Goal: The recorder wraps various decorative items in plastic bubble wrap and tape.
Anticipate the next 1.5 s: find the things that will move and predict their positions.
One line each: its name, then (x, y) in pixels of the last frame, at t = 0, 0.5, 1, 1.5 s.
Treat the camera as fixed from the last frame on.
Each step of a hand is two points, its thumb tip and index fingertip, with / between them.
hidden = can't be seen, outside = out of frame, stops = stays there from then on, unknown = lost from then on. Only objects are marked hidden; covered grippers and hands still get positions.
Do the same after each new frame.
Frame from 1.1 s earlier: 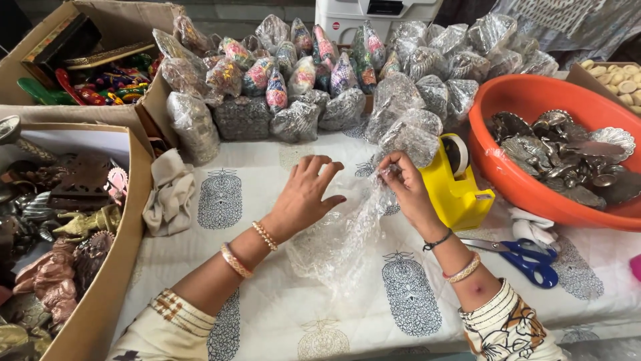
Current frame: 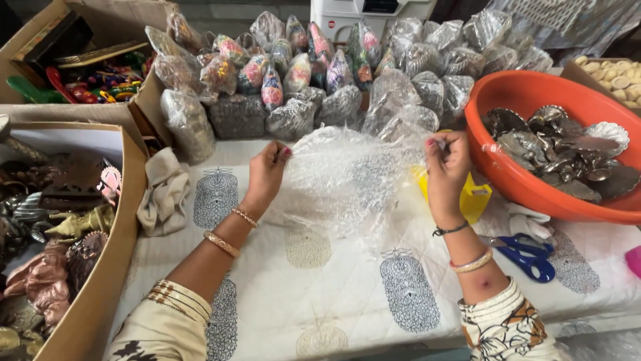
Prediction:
clear bubble wrap sheet: (346, 183) (348, 176) (333, 175) (326, 179)
right hand: (432, 137)/(438, 138) (430, 138)/(438, 126) (347, 199)/(353, 181) (358, 230)/(363, 222)

